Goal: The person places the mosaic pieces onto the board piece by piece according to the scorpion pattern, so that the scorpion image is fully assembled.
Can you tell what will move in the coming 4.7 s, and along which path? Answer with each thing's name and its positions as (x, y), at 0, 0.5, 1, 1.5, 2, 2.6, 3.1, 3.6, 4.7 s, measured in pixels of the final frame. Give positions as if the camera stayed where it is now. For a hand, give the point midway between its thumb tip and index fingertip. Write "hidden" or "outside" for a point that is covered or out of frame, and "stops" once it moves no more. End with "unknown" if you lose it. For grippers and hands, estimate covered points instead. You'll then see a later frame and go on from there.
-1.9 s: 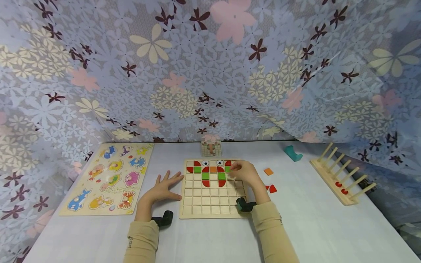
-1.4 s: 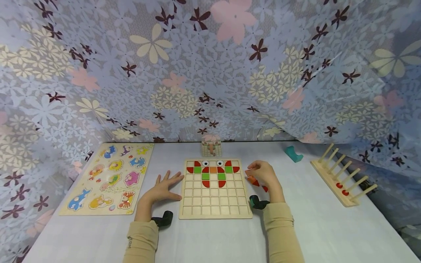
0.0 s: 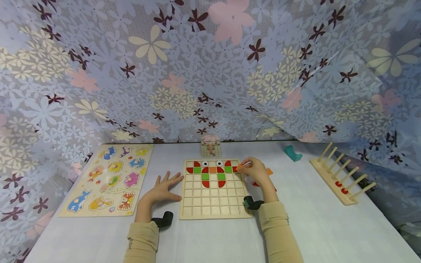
orange square tile: (239, 168) (232, 167) (217, 170) (214, 175) stops
right hand: (245, 167) (236, 164) (222, 169) (219, 173) (219, 176) (230, 172) (243, 169) (252, 171) (252, 168)

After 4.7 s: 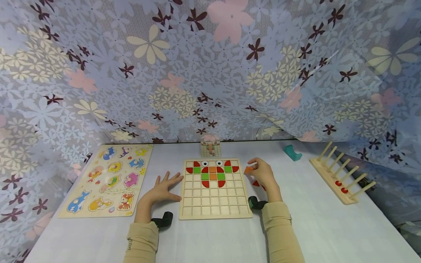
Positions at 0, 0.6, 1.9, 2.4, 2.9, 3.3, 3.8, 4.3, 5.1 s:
orange square tile: (249, 170) (235, 166) (213, 182) stops
right hand: (252, 167) (239, 163) (220, 180) (220, 182) (224, 176) (244, 166) (257, 164) (266, 165) (265, 171)

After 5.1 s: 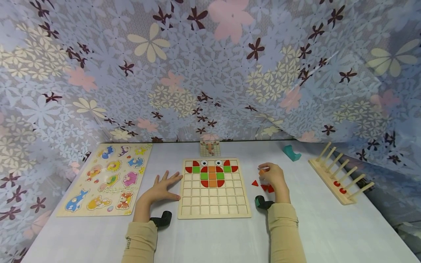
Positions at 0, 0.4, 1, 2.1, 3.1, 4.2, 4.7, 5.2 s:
orange square tile: (265, 169) (249, 167) (234, 169) (213, 192) stops
red quarter-circle tile: (270, 189) (270, 189) (270, 189) (270, 189) (270, 189) (270, 189) (270, 185) (257, 174)
right hand: (264, 171) (253, 166) (240, 167) (219, 188) (228, 180) (269, 187) (271, 188) (261, 175)

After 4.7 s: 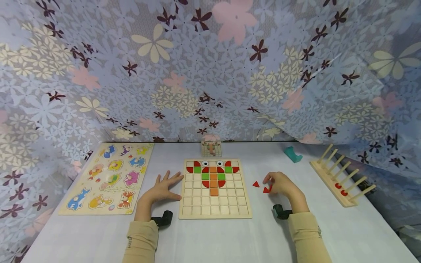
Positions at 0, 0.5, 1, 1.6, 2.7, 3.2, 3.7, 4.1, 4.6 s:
red quarter-circle tile: (271, 186) (258, 175) (243, 174) (218, 192) (213, 198) stops
right hand: (272, 189) (262, 176) (247, 174) (224, 190) (219, 199) (220, 200) (221, 199) (232, 186) (253, 176)

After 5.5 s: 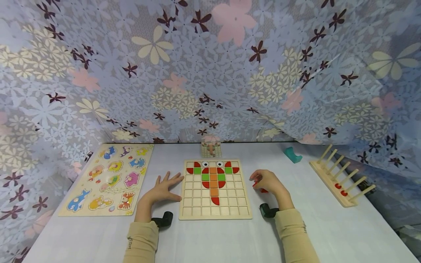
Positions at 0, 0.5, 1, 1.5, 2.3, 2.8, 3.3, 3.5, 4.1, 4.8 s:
small red triangle tile: (255, 185) (255, 179) (245, 173) (236, 172) (224, 193) (223, 203) stops
right hand: (257, 184) (256, 180) (247, 173) (239, 173) (227, 193) (228, 201) (229, 201) (228, 201) (240, 188) (267, 191)

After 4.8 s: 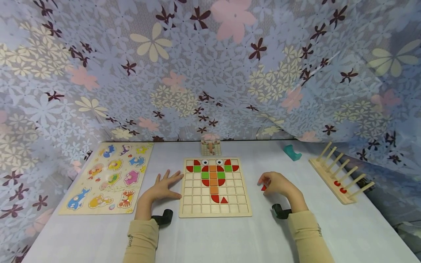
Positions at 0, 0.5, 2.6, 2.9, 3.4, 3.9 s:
small red triangle tile: (264, 188) (264, 186) (223, 208) stops
right hand: (266, 189) (268, 188) (229, 205) (230, 205) (228, 208) (227, 208)

